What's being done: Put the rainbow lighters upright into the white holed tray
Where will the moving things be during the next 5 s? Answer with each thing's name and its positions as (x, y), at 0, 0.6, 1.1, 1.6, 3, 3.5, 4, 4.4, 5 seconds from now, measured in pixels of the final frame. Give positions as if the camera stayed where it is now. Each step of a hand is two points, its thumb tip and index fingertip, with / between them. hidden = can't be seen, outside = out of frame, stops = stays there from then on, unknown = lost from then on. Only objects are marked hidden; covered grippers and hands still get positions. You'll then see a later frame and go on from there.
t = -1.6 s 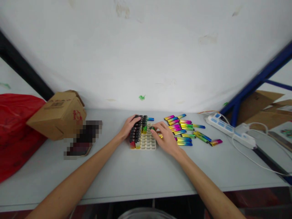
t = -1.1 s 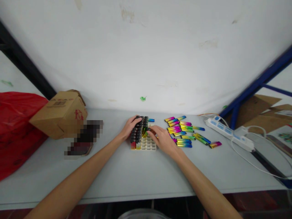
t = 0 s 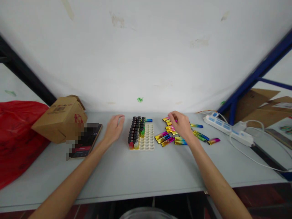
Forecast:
green-gold rainbow lighter: (186, 135) (186, 135) (186, 132) (166, 118) (153, 130) (152, 129) (145, 134) (142, 134) (142, 135)
left hand: (124, 118)/(126, 117) (138, 115)/(140, 119) (138, 118)/(141, 120) stops
right hand: (168, 115)/(167, 119) (185, 125)/(182, 124) (189, 133)/(188, 132) (165, 113)/(164, 114) (152, 123)/(153, 135) (153, 123)/(148, 132) (145, 131)/(147, 132) (140, 136)/(146, 137) (188, 127)/(186, 125)

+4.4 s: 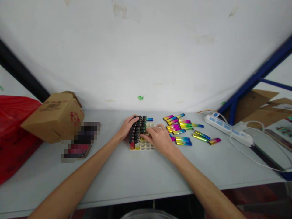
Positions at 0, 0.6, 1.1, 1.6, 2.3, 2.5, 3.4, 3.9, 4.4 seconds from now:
green-gold rainbow lighter: hidden (188, 126) (189, 127) (189, 129) (184, 115) (166, 117) (158, 130) (158, 130) (154, 127)
right hand: (140, 136)/(147, 136) (189, 127)/(187, 125) (188, 134)/(185, 129) (187, 133)/(186, 128) (184, 111)/(185, 116) (167, 112)/(166, 116) (156, 124)/(160, 135) (156, 122)/(159, 135) (156, 124)/(152, 132)

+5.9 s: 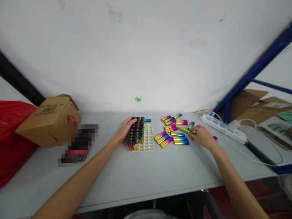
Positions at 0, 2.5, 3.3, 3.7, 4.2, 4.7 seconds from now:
green-gold rainbow lighter: (185, 130) (158, 131) (144, 141) (142, 142) stops
right hand: (188, 133)/(189, 132) (158, 123)/(154, 134) (142, 144)/(146, 142) (154, 135)/(158, 138) (205, 139)/(202, 137) (202, 136)/(201, 134)

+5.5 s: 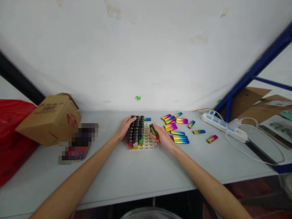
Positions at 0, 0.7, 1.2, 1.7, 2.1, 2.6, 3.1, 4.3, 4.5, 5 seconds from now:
green-gold rainbow lighter: (153, 131) (155, 135) (155, 134) (154, 129) (152, 137) (141, 144) stops
blue-gold rainbow lighter: (170, 119) (170, 119) (170, 119) (170, 119) (170, 119) (170, 119) hidden (157, 111) (158, 115) (159, 123)
right hand: (152, 123)/(149, 132) (149, 134)/(154, 140) (149, 133)/(154, 140) (152, 128)/(152, 130) (151, 131)/(152, 135) (143, 148)/(143, 143) (162, 125)/(160, 124) (159, 113)/(159, 109) (163, 111)/(161, 110) (157, 116)/(153, 116)

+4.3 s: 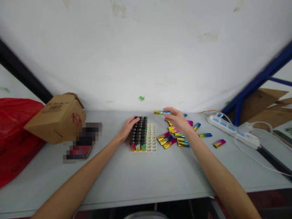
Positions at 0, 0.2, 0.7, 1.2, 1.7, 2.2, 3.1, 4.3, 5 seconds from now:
blue-gold rainbow lighter: (161, 113) (162, 116) (164, 125) (164, 123) (164, 125) (163, 125) (155, 121) (150, 121) (150, 121)
pink-gold rainbow lighter: (163, 136) (163, 136) (163, 136) (163, 136) (163, 136) (163, 136) (163, 136) (163, 134) (161, 124)
right hand: (164, 114)/(164, 110) (167, 113)/(165, 111) (161, 118)/(157, 117) (157, 119)/(161, 128) (157, 122)/(162, 130) (156, 122)/(162, 131) (153, 121)/(156, 125) (167, 134)/(166, 131) (156, 123)/(157, 127)

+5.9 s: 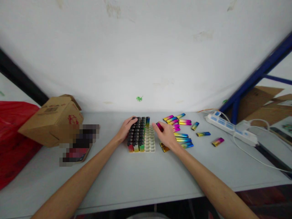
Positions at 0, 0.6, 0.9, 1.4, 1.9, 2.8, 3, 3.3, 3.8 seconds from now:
pink-gold rainbow lighter: (160, 127) (159, 127) (155, 123) (149, 125) stops
pink-gold rainbow lighter: (168, 118) (168, 118) (168, 118) (168, 118) (169, 120) (169, 123) (169, 122) (168, 118) (161, 121)
right hand: (153, 124)/(160, 133) (152, 125)/(157, 131) (153, 124)/(154, 127) (150, 125)/(150, 126) (166, 120)/(163, 118) (168, 125)/(168, 123) (168, 124)/(168, 122) (166, 119)/(166, 118) (159, 119)/(158, 122)

